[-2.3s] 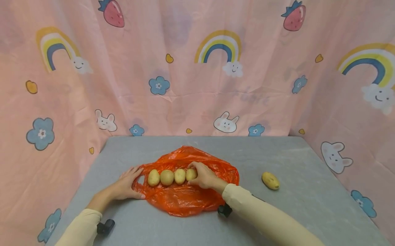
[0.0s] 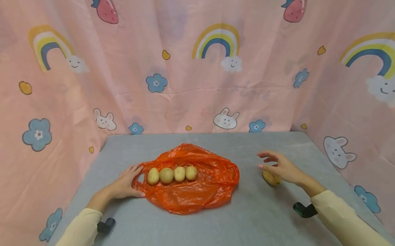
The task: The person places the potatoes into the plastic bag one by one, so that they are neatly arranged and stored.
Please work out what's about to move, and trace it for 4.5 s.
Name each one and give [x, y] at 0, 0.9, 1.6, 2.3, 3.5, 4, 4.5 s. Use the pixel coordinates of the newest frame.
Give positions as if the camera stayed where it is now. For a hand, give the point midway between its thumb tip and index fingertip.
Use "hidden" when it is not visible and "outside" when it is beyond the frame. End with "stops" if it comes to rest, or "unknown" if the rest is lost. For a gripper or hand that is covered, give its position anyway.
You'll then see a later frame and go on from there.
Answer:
yellow potato with dark spots: [271, 178] [271, 178] [270, 176] [256, 167] [219, 169] [210, 171] [206, 172]
right hand: [262, 160] [273, 175] [271, 173] [259, 164] [222, 167] [213, 168] [209, 170]

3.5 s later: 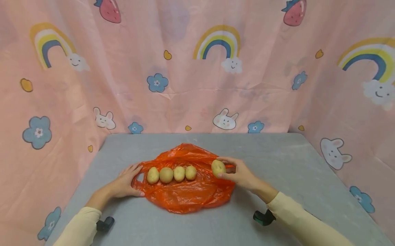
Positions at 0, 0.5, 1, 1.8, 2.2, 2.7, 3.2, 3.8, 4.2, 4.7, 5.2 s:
yellow potato with dark spots: [218, 169] [210, 171] [205, 172] stops
right hand: [222, 166] [213, 168] [208, 169] [206, 170] [206, 171] [206, 172] [206, 171] [207, 169] [208, 168] [213, 164] [219, 161]

